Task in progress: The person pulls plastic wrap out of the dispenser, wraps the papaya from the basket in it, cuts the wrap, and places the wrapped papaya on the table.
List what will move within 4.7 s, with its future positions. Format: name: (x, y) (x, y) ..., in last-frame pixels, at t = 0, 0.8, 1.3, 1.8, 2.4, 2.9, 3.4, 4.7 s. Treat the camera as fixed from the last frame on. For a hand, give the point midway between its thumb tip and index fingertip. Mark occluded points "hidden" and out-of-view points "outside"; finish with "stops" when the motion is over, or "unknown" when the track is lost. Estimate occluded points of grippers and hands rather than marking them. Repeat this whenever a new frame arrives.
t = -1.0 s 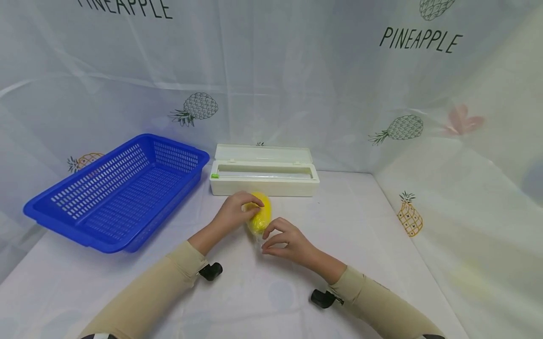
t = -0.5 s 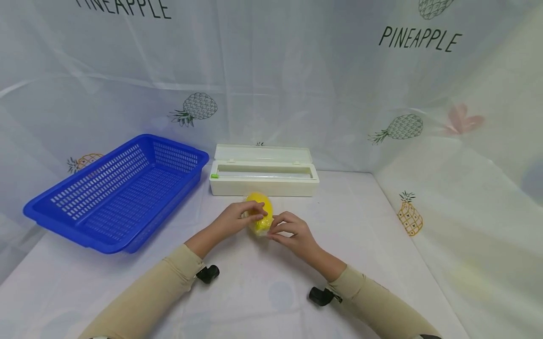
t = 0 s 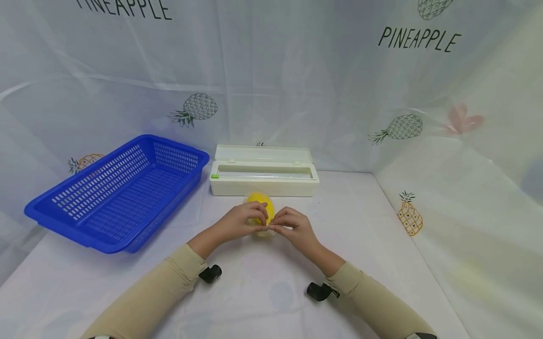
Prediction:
left hand: (266, 232) (264, 221) (261, 226) (264, 226) (265, 226) (237, 194) (236, 206) (245, 202)
right hand: (271, 230) (272, 218) (270, 219) (269, 220) (272, 222) (269, 217) (271, 220) (281, 199)

